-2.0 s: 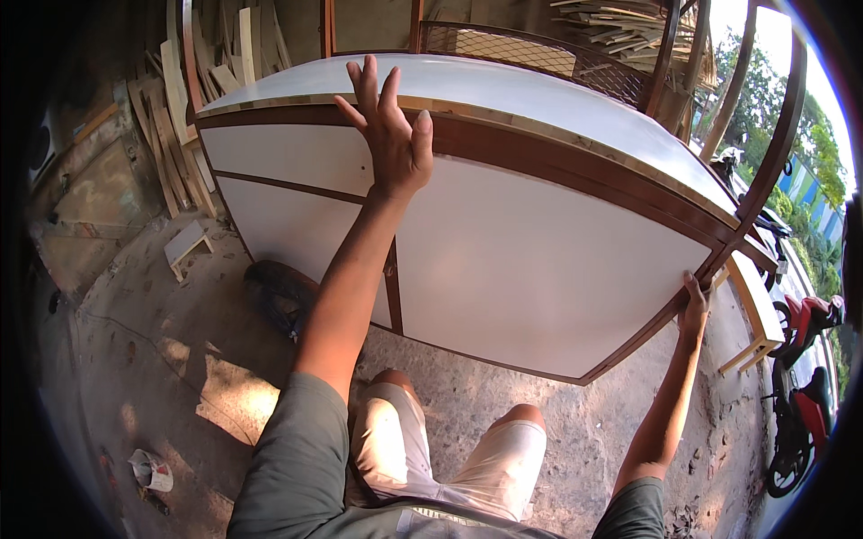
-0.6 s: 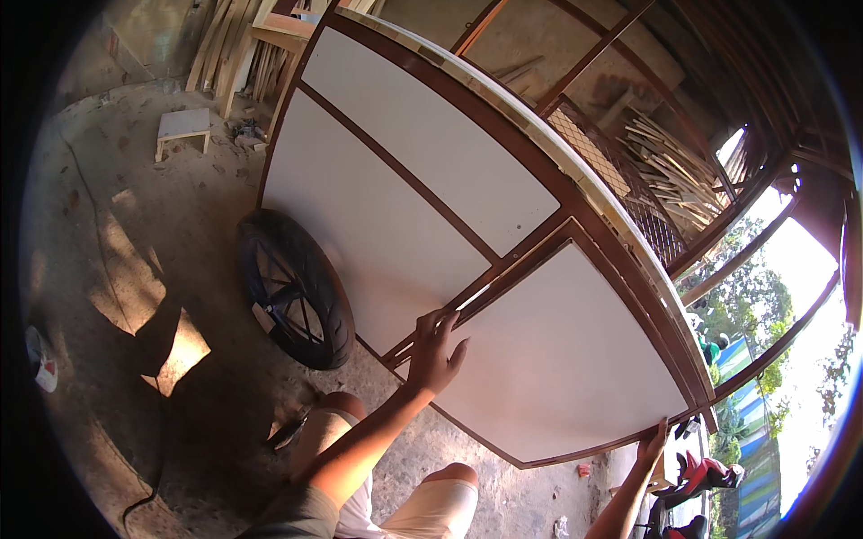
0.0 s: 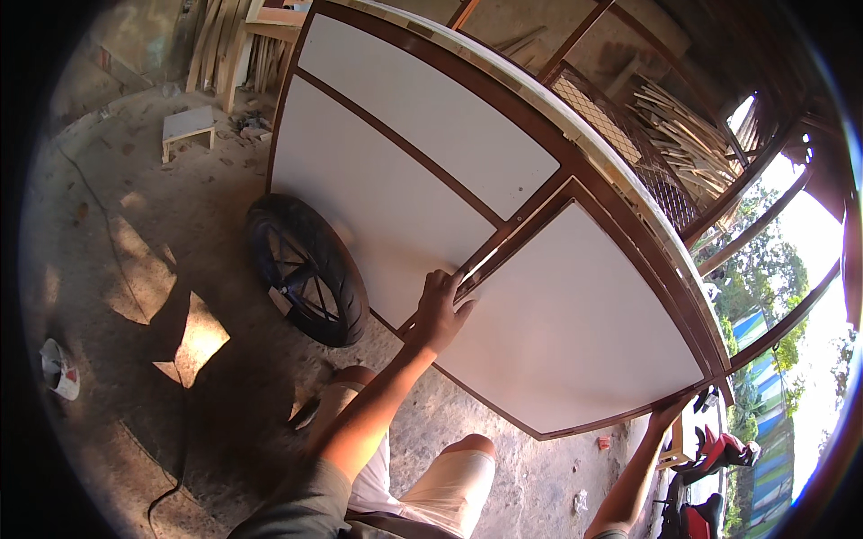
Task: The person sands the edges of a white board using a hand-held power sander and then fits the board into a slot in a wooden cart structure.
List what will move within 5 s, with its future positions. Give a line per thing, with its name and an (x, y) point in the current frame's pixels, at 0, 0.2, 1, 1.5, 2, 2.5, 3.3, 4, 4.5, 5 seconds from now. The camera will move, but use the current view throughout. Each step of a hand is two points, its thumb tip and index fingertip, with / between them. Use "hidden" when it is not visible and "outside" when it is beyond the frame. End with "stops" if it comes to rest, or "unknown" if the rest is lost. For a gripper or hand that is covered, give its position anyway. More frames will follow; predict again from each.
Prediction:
large white square board: (566, 334) (569, 332) (571, 353) (577, 369) (593, 378) (618, 393) (607, 360) (602, 353) (584, 346) (595, 339)
brown wooden door frame: (639, 253) (638, 259) (621, 294) (631, 308) (645, 312) (667, 319) (647, 312) (648, 307) (637, 290) (646, 291)
left hand: (472, 301)/(463, 273) (477, 308)/(468, 276) (471, 352)/(444, 318) (552, 292)/(540, 277) (540, 286)/(534, 275) (555, 282)/(545, 274) (504, 232)/(500, 216) (510, 208)/(506, 211) (513, 191)/(515, 200) (515, 185)/(513, 194)
right hand: (697, 388)/(694, 373) (694, 389)/(684, 382) (684, 397)/(677, 380) (693, 406)/(690, 395) (662, 488)/(651, 478) (669, 369)/(634, 366) (624, 340)/(666, 330) (686, 374)/(692, 385) (704, 368)/(688, 385) (701, 376)/(693, 387)

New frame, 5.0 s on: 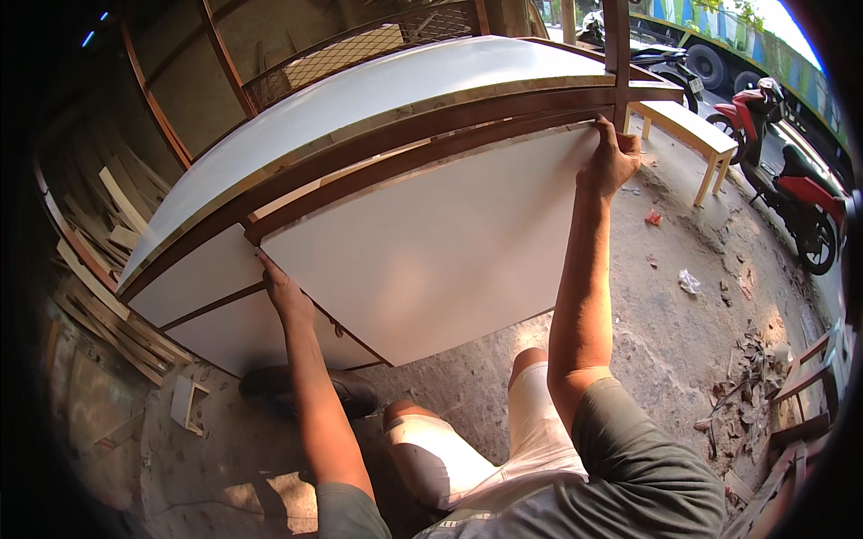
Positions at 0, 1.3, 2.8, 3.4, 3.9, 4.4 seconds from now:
large white square board: (431, 245) (418, 266) (434, 276) (430, 284) (447, 281) (434, 303)
brown wooden door frame: (421, 156) (398, 162) (401, 178) (403, 182) (394, 199) (387, 202)
left hand: (257, 253)/(283, 238) (258, 244)/(300, 243) (260, 263)/(296, 253) (269, 283)/(300, 276) (370, 360)/(355, 348) (360, 373)/(339, 347)
right hand: (605, 119)/(611, 137) (398, 212)/(408, 165) (381, 234)/(413, 186) (366, 241)/(415, 188) (360, 263)/(407, 193) (375, 281)/(407, 205)

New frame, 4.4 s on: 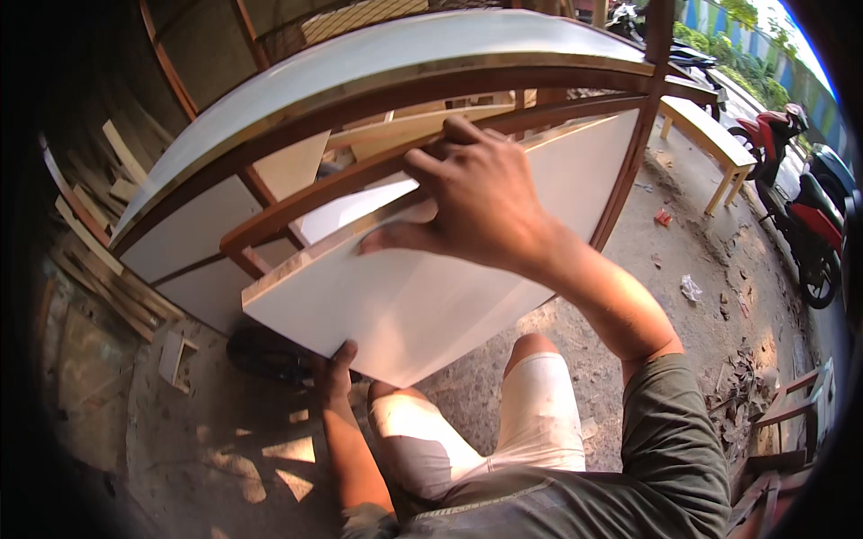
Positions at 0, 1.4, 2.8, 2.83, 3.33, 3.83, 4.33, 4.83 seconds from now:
large white square board: (438, 276) (493, 360) hidden hidden hidden hidden hidden hidden
brown wooden door frame: (398, 162) (419, 116) hidden hidden hidden hidden hidden hidden
left hand: (351, 343)/(331, 312) (316, 249)/(313, 263) outside outside unknown
right hand: (377, 249)/(421, 167) (434, 411)/(488, 305) unknown

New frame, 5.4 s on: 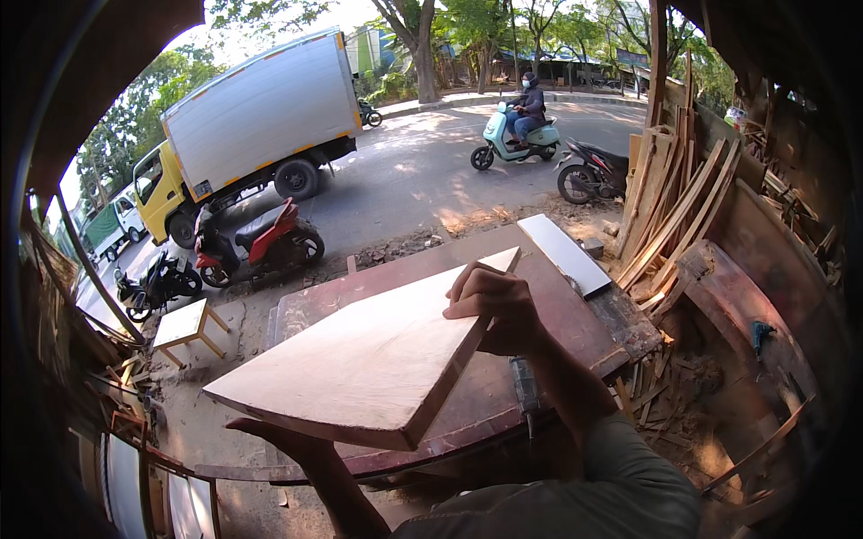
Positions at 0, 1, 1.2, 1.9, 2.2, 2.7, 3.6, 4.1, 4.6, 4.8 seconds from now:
large white square board: (371, 353) (424, 342) (438, 343) (478, 342) (487, 340) stops
hand-held power sander: (523, 384) (524, 363) (537, 363) (645, 434) (638, 435) (604, 379) hidden hidden hidden hidden
narrow white offcut board: (562, 253) (562, 253) (562, 253) (562, 253) (562, 253) (562, 253) (558, 253) (610, 282) (649, 353) (649, 353)
left hand: (259, 416)/(247, 381) (393, 377)/(396, 377) (413, 380)/(418, 380) (462, 397)/(464, 395) (451, 399)/(454, 411) (486, 416)/(464, 414) (518, 410)/(498, 404) (523, 406)/(503, 398) (543, 408)/(518, 393) (532, 425)/(508, 404)
right hand: (446, 339)/(453, 314) (507, 387)/(531, 346) (528, 385)/(555, 351) (638, 433)/(632, 440) (622, 436)/(623, 442) (606, 398)/(609, 385) (594, 277)/(591, 263) (663, 304)/(672, 298) (565, 439)/(558, 437) (538, 424)/(537, 412)

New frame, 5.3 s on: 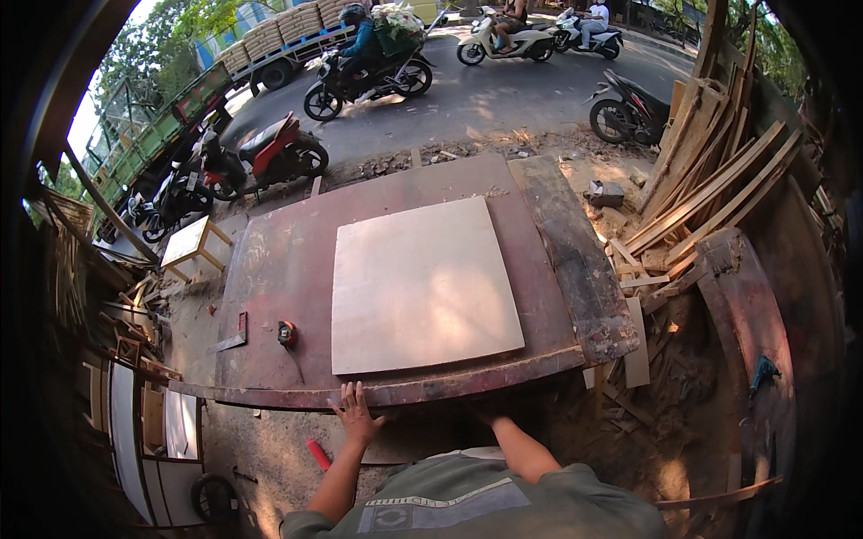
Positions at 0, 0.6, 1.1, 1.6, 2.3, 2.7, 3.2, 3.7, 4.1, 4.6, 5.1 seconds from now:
large white square board: (421, 287) (421, 287) (429, 323) (462, 332) (478, 329) (485, 332) (492, 333) (488, 331) (485, 344) (484, 337) (479, 319)
reddish table saw sled with fence: (388, 283) (394, 308) (394, 319) (394, 319) (394, 319) (394, 319) (394, 319) (393, 332) (393, 348) (400, 343) (401, 320)
left hand: (387, 418)/(359, 383) (382, 442)/(362, 419) (353, 373)/(330, 377) (391, 388)/(359, 388) (411, 389)/(375, 387) (406, 397)/(373, 386) (428, 418)/(391, 393) (436, 441)/(447, 413) (441, 462)/(451, 435) (448, 454)/(453, 435) (446, 432)/(451, 409)
right hand: (474, 389)/(481, 378) (540, 385)/(548, 386) (516, 381)/(531, 370) (547, 389)/(567, 375) (567, 381)/(584, 367) (583, 377)/(583, 380) (584, 378)/(589, 373) (531, 420)/(525, 397) (535, 440)/(528, 418) (535, 440)/(527, 417) (532, 411)/(523, 389)

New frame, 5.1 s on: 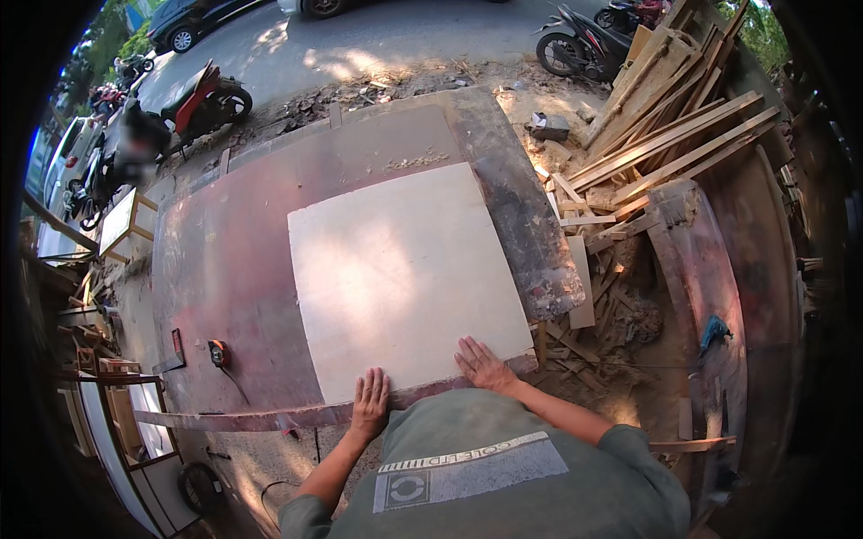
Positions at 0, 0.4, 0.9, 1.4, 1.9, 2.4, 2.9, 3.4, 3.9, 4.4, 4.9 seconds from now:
large white square board: (405, 280) (403, 264) (397, 244) (391, 223) (387, 200) (383, 187) (383, 177) (385, 172) (385, 165) (388, 172) (391, 172)
reddish table saw sled with fence: (330, 272) (330, 258) (330, 245) (327, 236) (324, 222) (320, 213) (318, 203) (310, 199) stops
left hand: (385, 401)/(386, 377) (382, 386)/(381, 358) (379, 369)/(375, 335) (386, 352)/(369, 309) (380, 324)/(363, 281) (374, 301)/(356, 259) unknown
right hand: (470, 375)/(459, 353) (467, 355)/(455, 335) (460, 359)/(449, 312) (450, 335)/(440, 287) (442, 308)/(431, 259) unknown

